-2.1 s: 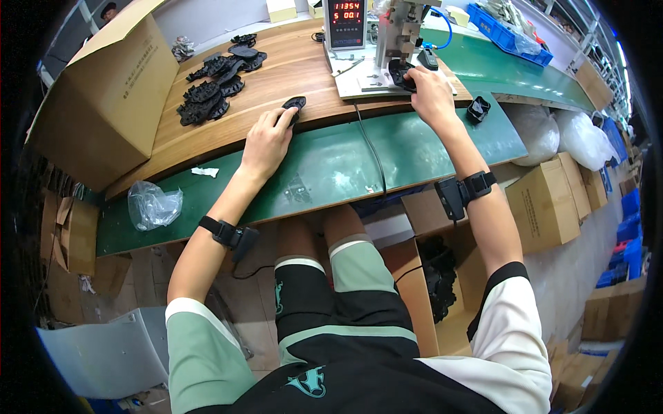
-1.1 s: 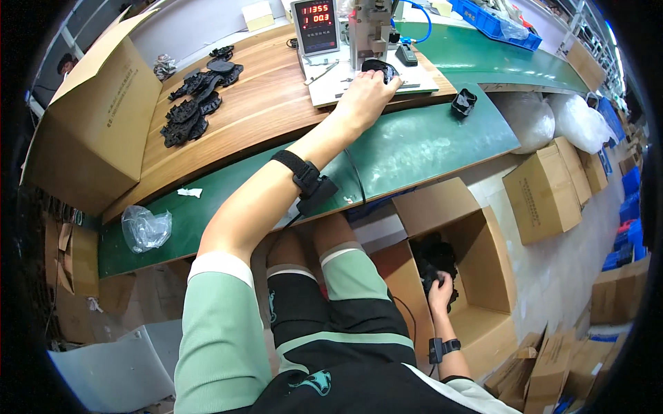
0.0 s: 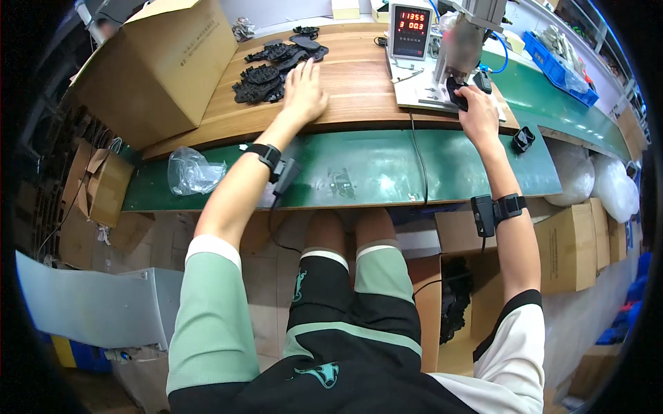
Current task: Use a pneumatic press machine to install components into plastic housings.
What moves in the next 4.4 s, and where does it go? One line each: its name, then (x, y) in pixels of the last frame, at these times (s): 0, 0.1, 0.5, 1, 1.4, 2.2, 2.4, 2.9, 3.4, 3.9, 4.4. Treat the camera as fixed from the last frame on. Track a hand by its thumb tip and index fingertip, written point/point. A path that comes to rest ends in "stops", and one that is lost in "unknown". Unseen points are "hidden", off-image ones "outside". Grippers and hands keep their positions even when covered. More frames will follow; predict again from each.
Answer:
black oval plastic housing: (457, 93) (454, 92) (457, 95) (457, 94) (455, 94) (463, 299) hidden hidden hidden hidden hidden
black oval plastic housing: hidden hidden (303, 78) (315, 115) (327, 109) (462, 93) (462, 91) (468, 96) (458, 95) stops
left hand: (326, 89)/(317, 62) (311, 95)/(302, 74) (327, 96)/(320, 79) (333, 128)/(349, 109) (340, 123)/(355, 109) (453, 106)/(466, 96) (456, 106)/(466, 98) (452, 103)/(479, 78) (315, 88)/(309, 68) (329, 138)/(335, 109) (327, 137)/(342, 117)
right hand: (464, 109)/(459, 93) (461, 108)/(456, 93) (464, 111)/(459, 96) (464, 112)/(458, 97) (462, 110)/(457, 97) (461, 296)/(464, 287) (437, 309)/(438, 308) (479, 142)/(487, 109) (467, 112)/(461, 97) stops

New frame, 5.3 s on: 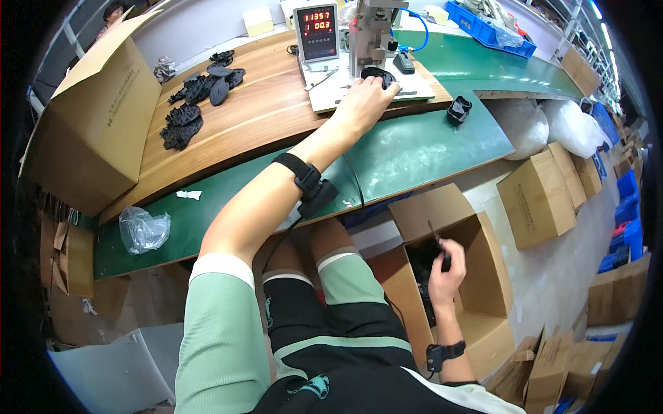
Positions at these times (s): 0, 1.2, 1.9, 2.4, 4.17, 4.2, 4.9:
black oval plastic housing: hidden hidden (246, 142) (309, 99) (385, 84) (385, 84) (374, 82)
left hand: (377, 102)/(391, 85) (262, 106)/(258, 79) (253, 166)/(262, 145) (306, 122)/(322, 101) (277, 105)/(286, 79) (259, 106)/(267, 81) (239, 164)/(236, 144)
right hand: (443, 256)/(444, 243) (395, 95)/(385, 81) (384, 97)/(376, 84) (391, 91)/(382, 80) (394, 97)/(383, 81) (395, 97)/(383, 82) (383, 97)/(373, 83)

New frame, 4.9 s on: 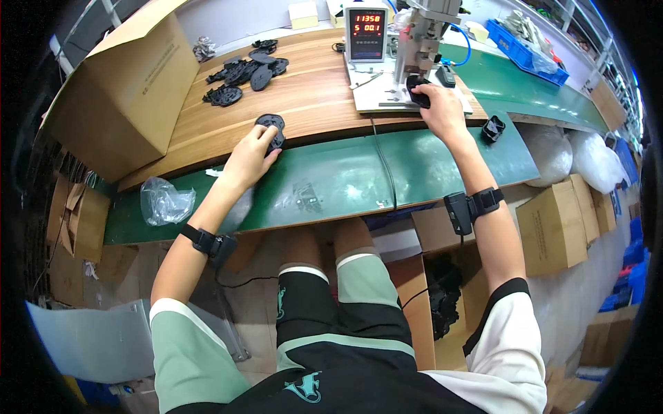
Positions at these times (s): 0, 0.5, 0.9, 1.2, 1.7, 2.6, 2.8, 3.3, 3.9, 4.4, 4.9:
black oval plastic housing: (417, 90) (434, 89) (451, 247) (437, 300) hidden hidden hidden hidden hidden hidden hidden
black oval plastic housing: (270, 131) (375, 99) (421, 87) (424, 85) (426, 89) (418, 90) (421, 92) (419, 89) (416, 89) (477, 197) (438, 300)
black oval plastic housing: hidden hidden hidden hidden hidden hidden (241, 100) (302, 121) (308, 113) (420, 89) (427, 89)
left hand: (276, 151)/(275, 130) (362, 117)/(382, 99) (415, 108)/(430, 94) (419, 104)/(432, 92) (417, 108)/(435, 96) (258, 99)/(241, 78) (260, 110)/(253, 100) (284, 148)/(301, 123) (304, 133)/(320, 114) (416, 111)/(435, 96) (422, 109)/(436, 98)
right hand: (425, 106)/(417, 91) (438, 98)/(430, 83) (452, 262)/(455, 244) (438, 304)/(440, 294) (445, 276)/(444, 268) (434, 106)/(424, 92) (438, 109)/(429, 94) (435, 103)/(425, 93) (434, 101)/(425, 93) (473, 213)/(480, 195) (429, 308)/(435, 303)

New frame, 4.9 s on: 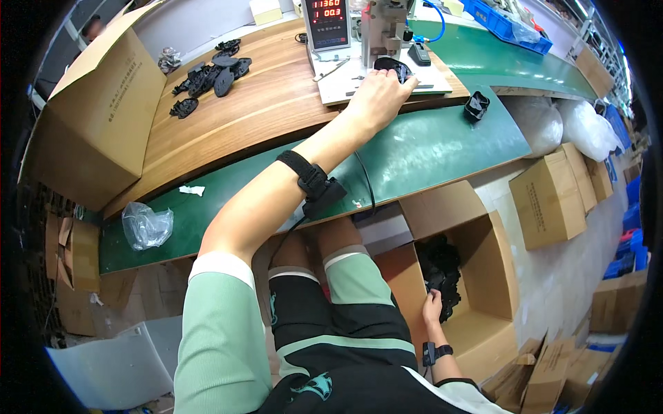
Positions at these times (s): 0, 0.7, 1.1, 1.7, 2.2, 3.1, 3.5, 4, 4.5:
black oval plastic housing: (393, 70) (384, 64) (387, 75) (395, 79) (388, 75) (436, 283) hidden hidden hidden
black oval plastic housing: (183, 107) (183, 107) (179, 108) (252, 129) (265, 120) (390, 74) (395, 77) (393, 73) (394, 81)
left hand: (389, 92)/(404, 79) (391, 95)/(402, 62) (202, 114)/(194, 98) (257, 157)/(259, 131) (256, 138)/(269, 115) (390, 96)/(400, 78) (395, 96)/(407, 79) (391, 93)/(408, 65) (267, 90)/(252, 64)
right hand: (426, 294)/(431, 287) (402, 96)/(395, 72) (399, 100)/(388, 80) (408, 103)/(399, 85) (399, 92)/(390, 83) (433, 279)/(435, 271) (426, 277)/(428, 274) (418, 120)/(415, 83) (406, 99)/(396, 81)

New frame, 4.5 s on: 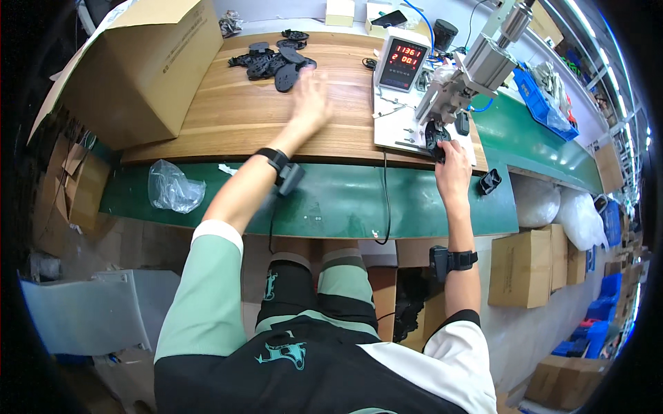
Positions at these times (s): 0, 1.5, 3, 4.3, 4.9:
left hand: (326, 102)/(322, 73) (333, 119)/(338, 100) (335, 124)/(335, 109) (298, 46)/(292, 33) (286, 64)/(279, 53)
right hand: (440, 160)/(438, 143) (443, 161)/(441, 146) outside (316, 211)/(326, 177) (312, 196)/(320, 162)

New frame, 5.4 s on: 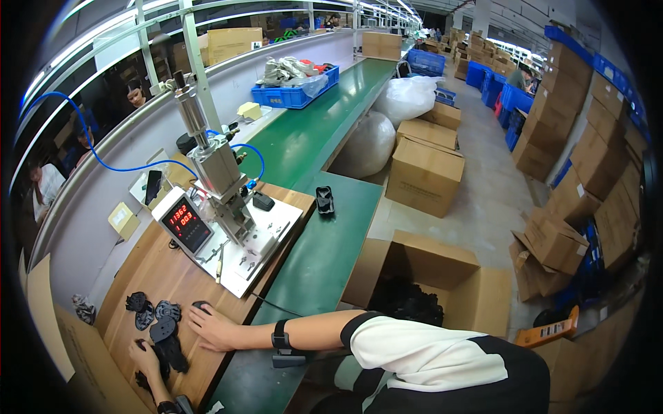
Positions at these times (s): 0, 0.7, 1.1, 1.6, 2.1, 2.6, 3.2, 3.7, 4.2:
black oval plastic housing: (203, 312) (238, 352) (264, 258) (263, 234) (262, 225) (263, 234) (261, 236) stops
black oval plastic housing: (142, 347) (214, 344) (212, 330) (220, 335) (217, 329) (215, 330) stops
left hand: (141, 344)/(132, 341) (214, 353)/(207, 340) (232, 335)/(216, 325) (225, 345)/(212, 332) (237, 335)/(217, 330) (225, 341)/(210, 328) (214, 341)/(204, 327) stops
right hand: (202, 349)/(187, 323) (258, 350)/(245, 347) (287, 266)/(268, 260) (281, 242)/(262, 239) (277, 236)/(259, 232) (280, 245)/(261, 240) (278, 247)/(260, 241) (279, 247)/(260, 242) (271, 246)/(259, 244)

